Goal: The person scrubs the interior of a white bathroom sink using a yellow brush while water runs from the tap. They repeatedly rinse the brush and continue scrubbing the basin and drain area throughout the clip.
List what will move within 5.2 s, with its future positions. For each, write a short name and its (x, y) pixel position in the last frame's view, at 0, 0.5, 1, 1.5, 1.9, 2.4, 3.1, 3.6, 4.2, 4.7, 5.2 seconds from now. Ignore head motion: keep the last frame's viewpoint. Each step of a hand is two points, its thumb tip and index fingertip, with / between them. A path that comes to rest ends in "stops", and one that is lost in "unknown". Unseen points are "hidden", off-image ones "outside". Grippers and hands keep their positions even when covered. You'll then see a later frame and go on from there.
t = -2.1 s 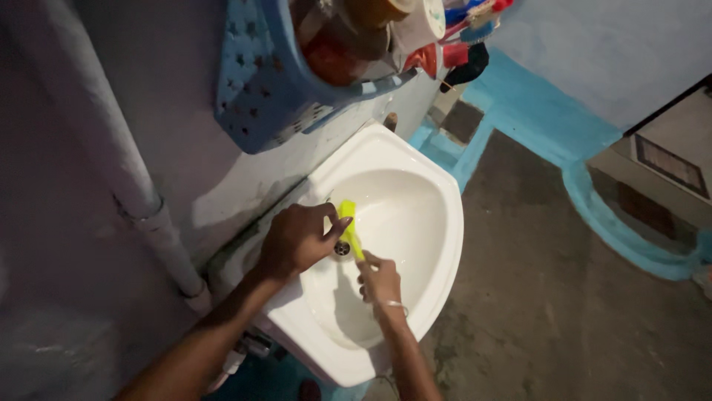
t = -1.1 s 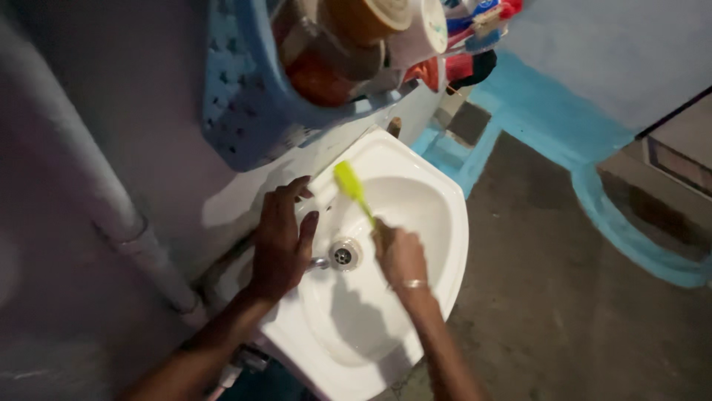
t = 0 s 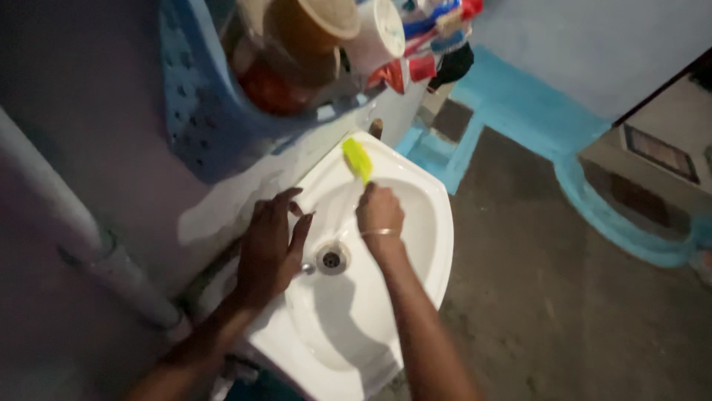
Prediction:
yellow scrub brush: (364, 175) (364, 180) (368, 190) (365, 197) (362, 236) (324, 260) (285, 337) (238, 376) (220, 345) (225, 325) (234, 325)
left hand: (309, 222)/(301, 193) (302, 225)/(301, 198) (295, 230)/(294, 202) (295, 226)/(291, 200) (298, 222)/(292, 196) (307, 223)/(297, 195) outside/(355, 367) outside/(312, 390) (298, 362)/(277, 364) (307, 344)/(285, 344) (313, 367)/(302, 353)
right hand: (365, 195)/(368, 197) (363, 200)/(364, 200) (371, 217)/(376, 216) (365, 227)/(370, 220) (356, 271)/(360, 257) (330, 282)/(325, 284) outside outside outside outside outside

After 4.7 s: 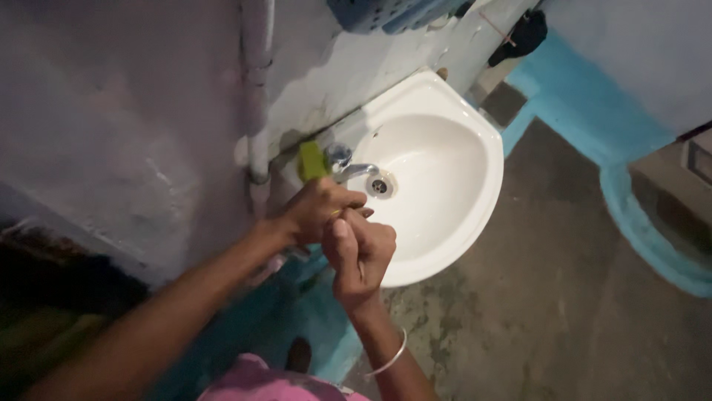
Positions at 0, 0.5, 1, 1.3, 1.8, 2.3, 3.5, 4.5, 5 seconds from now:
yellow scrub brush: (317, 175) (321, 180) (301, 188) (298, 181) (304, 194) (306, 190) (302, 192) (322, 216) (331, 232)
left hand: (369, 220)/(349, 217) (369, 243)/(360, 230) (357, 245)/(338, 242) (345, 243)/(323, 238) (350, 244)/(330, 240) (355, 241)/(342, 233) (351, 250)/(340, 243) (382, 281)/(378, 268) (408, 286)/(395, 277)
right hand: (338, 220)/(336, 253) (376, 246)/(355, 264) (351, 241)/(325, 260) (323, 234)/(305, 253) (309, 232)/(300, 252) (353, 222)/(336, 252) (351, 227)/(333, 255) (396, 254)/(378, 281) (427, 264)/(416, 297)

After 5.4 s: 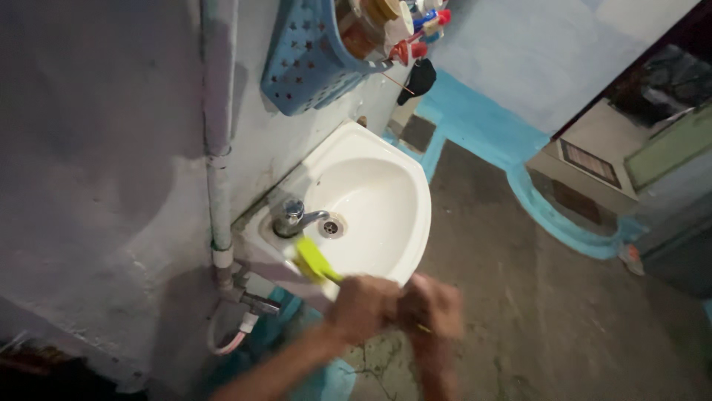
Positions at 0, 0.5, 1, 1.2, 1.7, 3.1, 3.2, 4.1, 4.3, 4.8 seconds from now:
yellow scrub brush: (328, 272) (337, 269) (412, 270) (407, 262) (370, 258) (340, 225) (345, 219) (352, 234) (385, 252) (389, 260)
left hand: (405, 313)/(391, 306) (418, 302)/(398, 302) (467, 302)/(457, 303) (466, 293)/(449, 301) (413, 259)/(409, 262) (370, 260)/(366, 259) (369, 258)/(366, 254) (388, 255)/(386, 248) (407, 262)/(411, 253) (415, 250)/(412, 243)
right hand: (408, 299)/(417, 288) (419, 286)/(425, 262) (491, 267)/(486, 297) (478, 262)/(473, 291) (426, 216)/(422, 242) (399, 233)/(387, 245) (399, 228)/(385, 239) (409, 212)/(399, 226) (447, 207)/(441, 222) (439, 195)/(437, 209)

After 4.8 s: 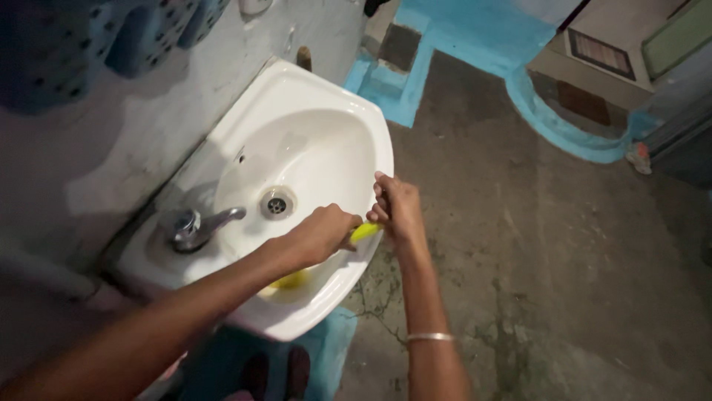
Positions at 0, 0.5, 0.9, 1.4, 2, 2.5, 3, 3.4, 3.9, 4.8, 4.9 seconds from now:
yellow scrub brush: (317, 258) (318, 242) (307, 215) (284, 229) (289, 198) (313, 197) (296, 253) (268, 210) (274, 224) (280, 182) (247, 185)
left hand: (355, 239)/(353, 229) (354, 225)/(360, 216) (341, 210)/(346, 209) (323, 217)/(330, 216) (324, 208)/(336, 204) (353, 219)/(357, 214) (330, 244)/(335, 234) (305, 229)/(310, 229) (262, 201)/(287, 187) (251, 196)/(243, 203) (253, 194)/(246, 199)
right hand: (384, 165)/(380, 186) (385, 156)/(382, 176) (374, 159)/(367, 177) (357, 169)/(355, 186) (359, 162)/(351, 182) (382, 168)/(376, 187) (366, 178)/(362, 197) (334, 206)/(325, 219) (275, 241)/(285, 231) (269, 218)/(291, 197) (243, 246)/(261, 211)

